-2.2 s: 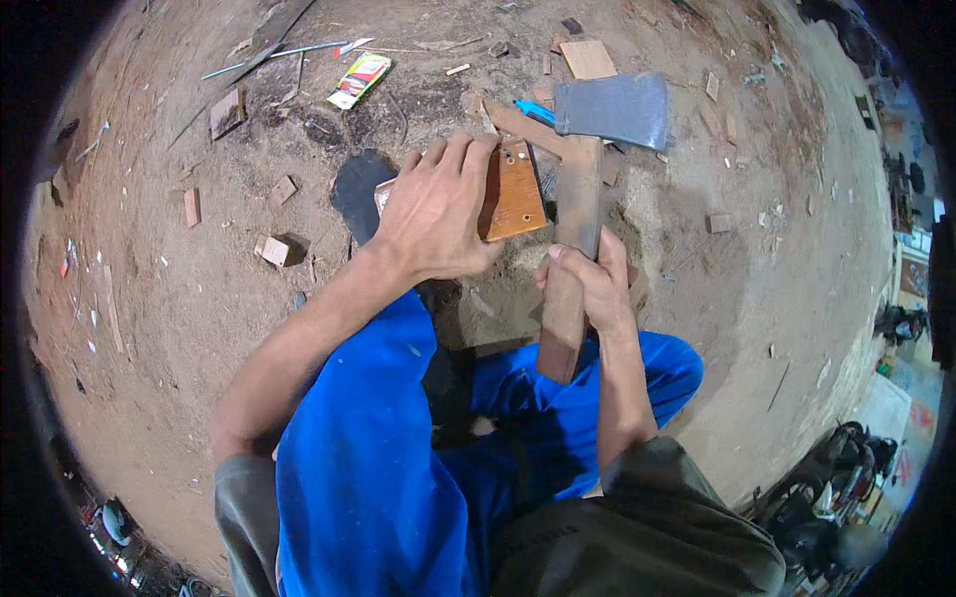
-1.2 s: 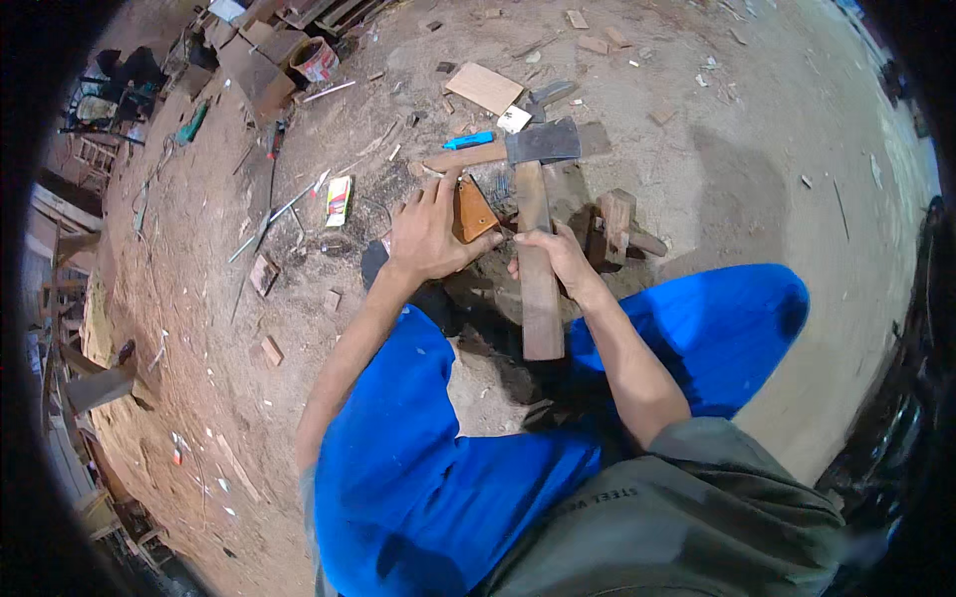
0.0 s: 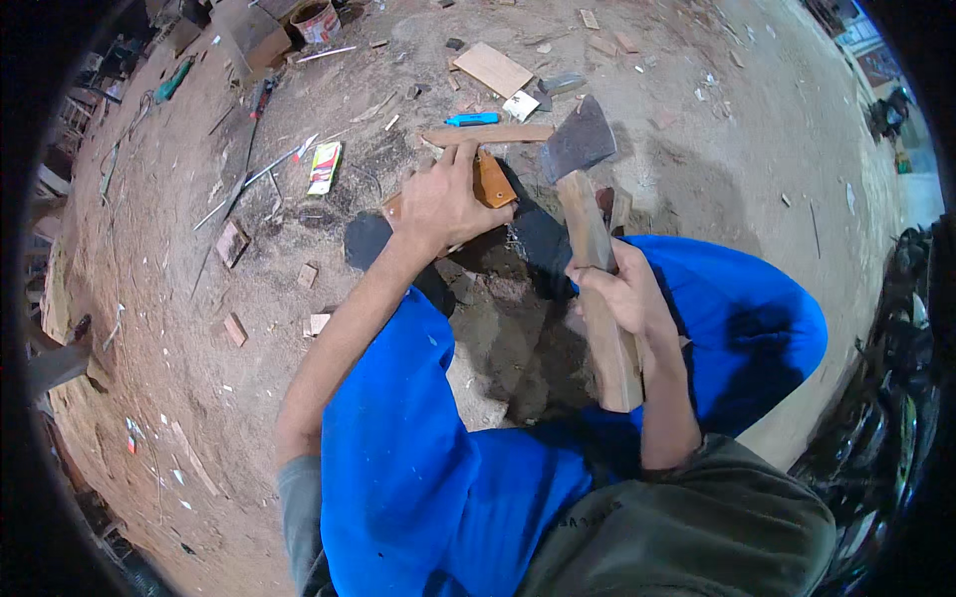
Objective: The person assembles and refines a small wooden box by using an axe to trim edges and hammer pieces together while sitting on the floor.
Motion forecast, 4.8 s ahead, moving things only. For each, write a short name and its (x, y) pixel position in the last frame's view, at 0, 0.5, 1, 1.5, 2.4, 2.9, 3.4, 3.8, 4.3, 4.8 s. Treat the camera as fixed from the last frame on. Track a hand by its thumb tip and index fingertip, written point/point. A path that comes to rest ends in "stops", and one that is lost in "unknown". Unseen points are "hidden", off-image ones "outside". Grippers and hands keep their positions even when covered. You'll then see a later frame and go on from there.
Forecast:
axe with wooden handle: (586, 221) (557, 190) (564, 155) (556, 184) (561, 198) (577, 238) (558, 178) (553, 168) (523, 228) (568, 186)
small varnished wooden box: (478, 187) (465, 185) (476, 179) (477, 180) (484, 187) (469, 183) (448, 200) (448, 195) (449, 182) (459, 195)
left hand: (505, 213)/(468, 147) (490, 213)/(455, 146) (502, 209)/(463, 151) (498, 209)/(462, 158) (497, 210)/(463, 173) (487, 226)/(459, 152) (453, 230)/(426, 175) (456, 224)/(431, 167) (441, 242)/(413, 181) (450, 243)/(423, 179)
right hand: (578, 278)/(576, 265) (573, 265)/(572, 240) (573, 234)/(574, 218) (572, 260)/(572, 240) (576, 253)/(580, 238) (610, 292)/(610, 251) (618, 219)/(599, 169) (611, 212)/(610, 172) (589, 255)/(579, 216) (579, 247)/(577, 236)

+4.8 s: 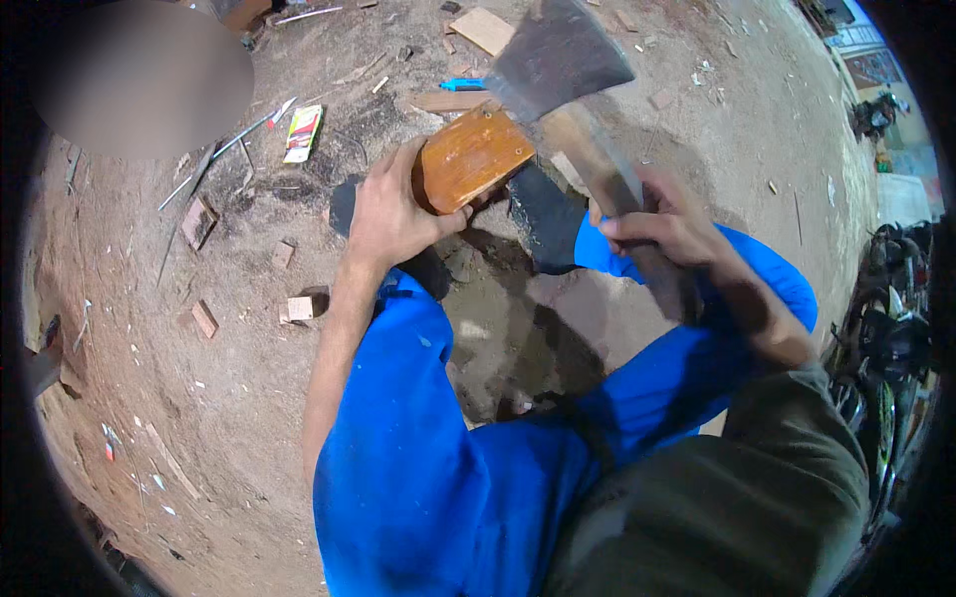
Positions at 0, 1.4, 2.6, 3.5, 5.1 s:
axe with wooden handle: (595, 157) (647, 137) (579, 242) (583, 110) (599, 128)
right hand: (606, 222)/(600, 211) (630, 201)/(615, 192) (643, 249)/(613, 197) (642, 134)/(629, 92) (586, 180)/(593, 192)

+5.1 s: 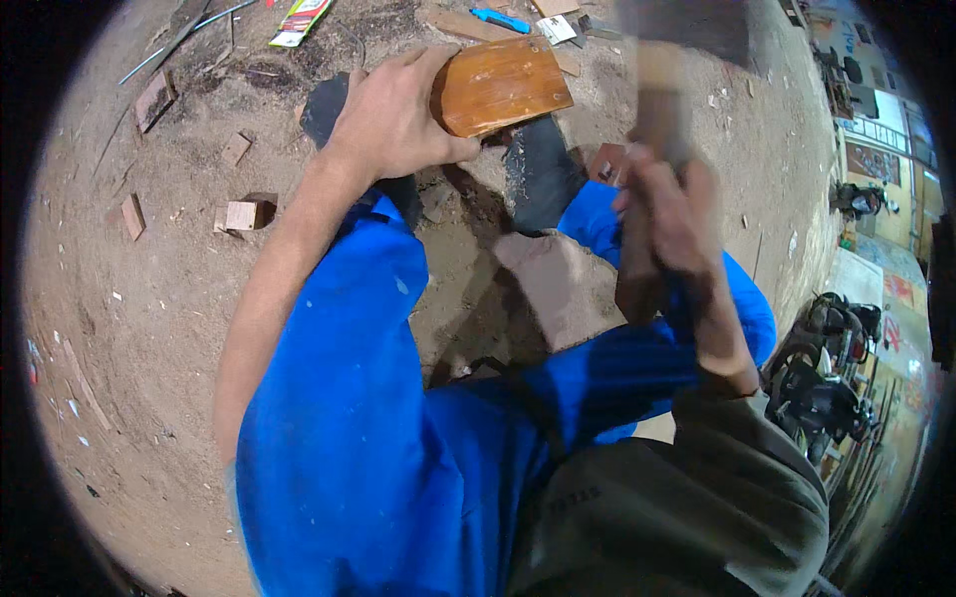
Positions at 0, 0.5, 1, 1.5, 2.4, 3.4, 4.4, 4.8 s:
axe with wooden handle: (663, 104) (613, 141) (653, 186) (641, 190) (705, 187) (705, 187) (705, 187) (634, 183)
small varnished wooden box: (490, 93) (472, 88) (382, 71) (441, 98) (507, 163) (474, 139) (442, 124) (435, 106)
left hand: (456, 133)/(446, 54) (447, 131)/(442, 48) (295, 42)/(323, 34) (328, 56)/(372, 44) (428, 234)/(433, 105) (407, 206)/(416, 95) (392, 188)/(386, 85) (382, 170)/(380, 69)
right hand: (618, 149)/(613, 164) (595, 180)/(591, 184) (625, 199)/(614, 207) (630, 187)/(613, 196) (596, 133)/(590, 116) (532, 141)/(536, 102) (568, 143)/(585, 114) (632, 177)/(597, 192)

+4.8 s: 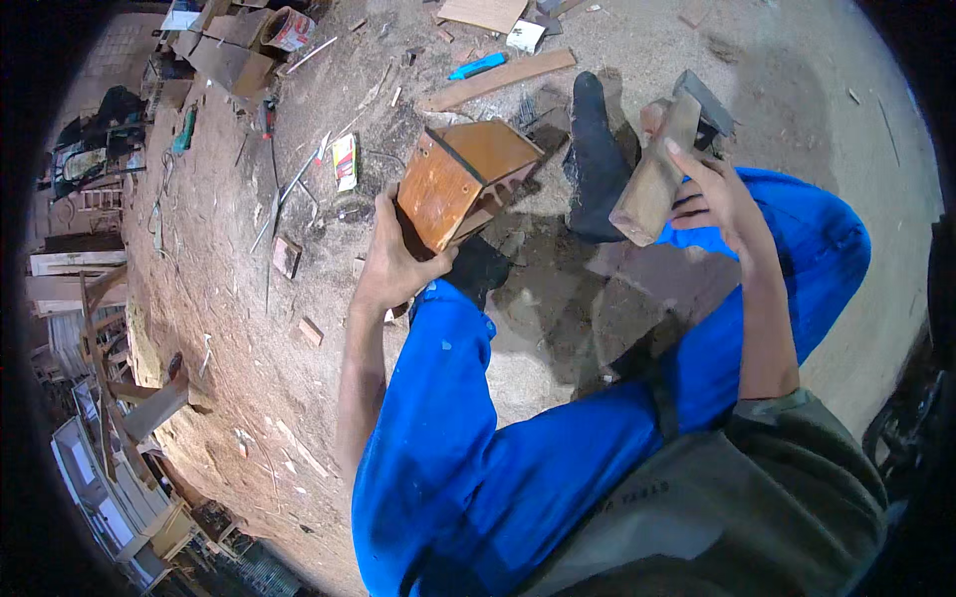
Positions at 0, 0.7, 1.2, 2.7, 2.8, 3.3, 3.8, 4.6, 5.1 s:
axe with wooden handle: (669, 149) (673, 137) (684, 143) (696, 152) (696, 151) (697, 149) (696, 152) (578, 176) (541, 189)
small varnished wooden box: (463, 182) (481, 168) (474, 153) (504, 181) (498, 178) (497, 164) (472, 157) (486, 146) (471, 157)
left hand: (451, 250)/(405, 183) (440, 217)/(407, 157) (417, 178)/(401, 120) (448, 172)/(440, 164) (447, 165)/(441, 158) (434, 136)/(435, 114) (420, 174)/(390, 121) (455, 175)/(420, 116) (457, 180)/(418, 123)
right hand: (671, 140)/(666, 165) (664, 131)/(647, 136) (672, 134)/(651, 140) (681, 146)/(662, 148) (683, 148)/(663, 152) (684, 152)/(662, 155) (684, 147)/(664, 153) (607, 296)/(614, 261) (583, 297)/(592, 266)

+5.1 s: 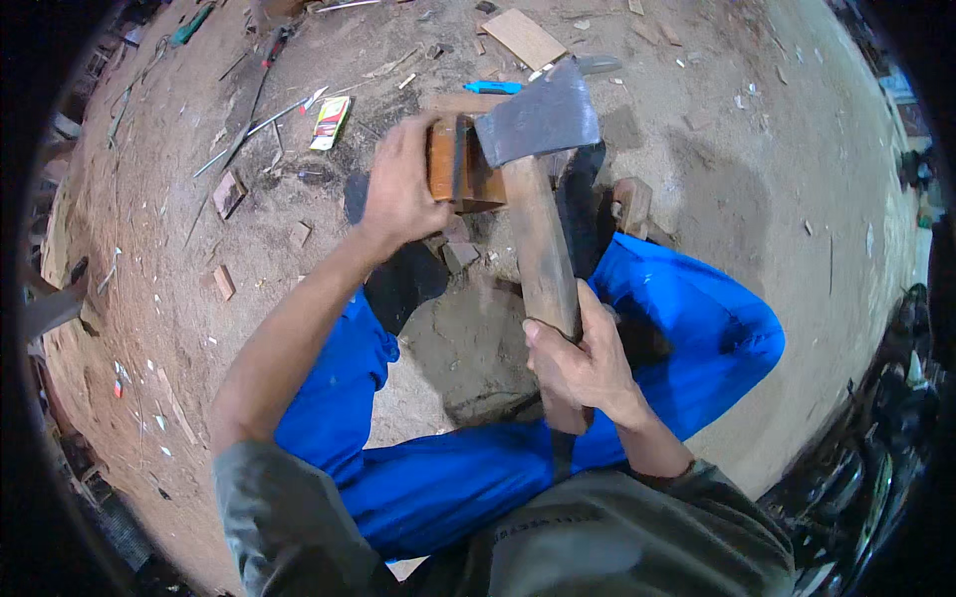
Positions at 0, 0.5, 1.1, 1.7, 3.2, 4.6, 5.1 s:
axe with wooden handle: (535, 216) (527, 219) (596, 212) (712, 248) (677, 231) stops
small varnished wooden box: (468, 164) (459, 161) (471, 147) (465, 139) (482, 142) (466, 153) (466, 146)
left hand: (444, 180)/(436, 112) (444, 181)/(434, 114) (449, 156)/(427, 80) (450, 144)/(426, 76) (512, 176)/(462, 72) (477, 183)/(464, 101) (488, 187)/(472, 99)
right hand: (534, 326)/(547, 300) (524, 330)/(534, 296) (585, 298)/(590, 275) (718, 258)/(694, 249) (456, 174)/(478, 106) (476, 180)/(491, 137) (525, 149)/(522, 150)

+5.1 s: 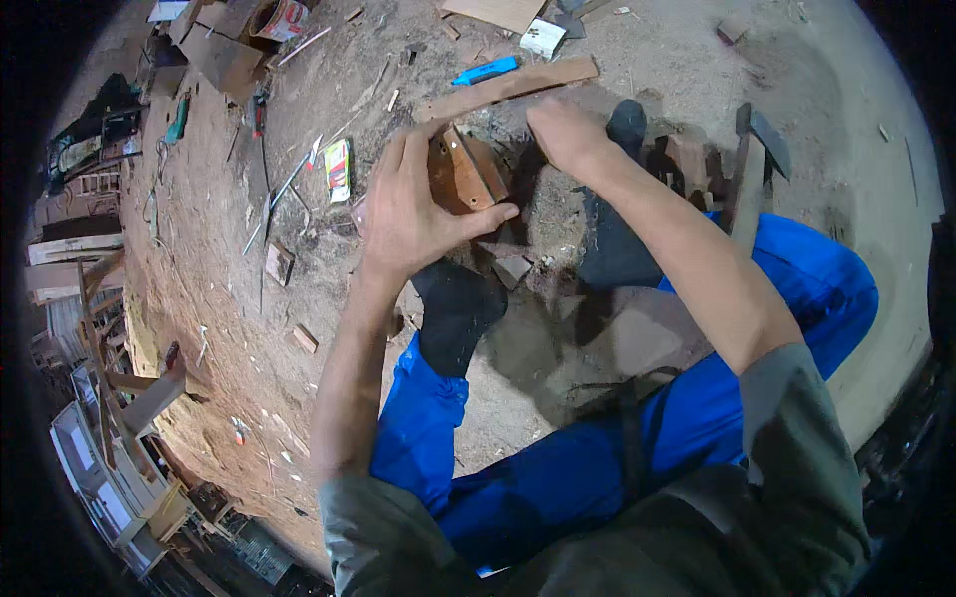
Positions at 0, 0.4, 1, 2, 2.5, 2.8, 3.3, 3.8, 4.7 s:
axe with wooden handle: (748, 182) (748, 182) (748, 182) (748, 182) (738, 201) (735, 196) (760, 162) (532, 162) (547, 168)
small varnished wooden box: (460, 176) (453, 181) (436, 189) (439, 200) (422, 204) (425, 200) stops
left hand: (503, 211)/(444, 120) (499, 200)/(446, 120) (477, 178)/(441, 130) (469, 148)/(448, 142) (488, 142)/(466, 142) (489, 138)/(466, 132) (488, 141)/(465, 138) (483, 139)/(466, 136) (489, 132)/(470, 131)
right hand: (544, 130)/(543, 131) (550, 142)/(549, 140) (481, 130)/(459, 113) (469, 141)/(473, 111) (734, 185)/(754, 214) (740, 162)/(736, 182) (744, 219)/(764, 169) (631, 284)/(608, 173) (633, 284)/(622, 172)

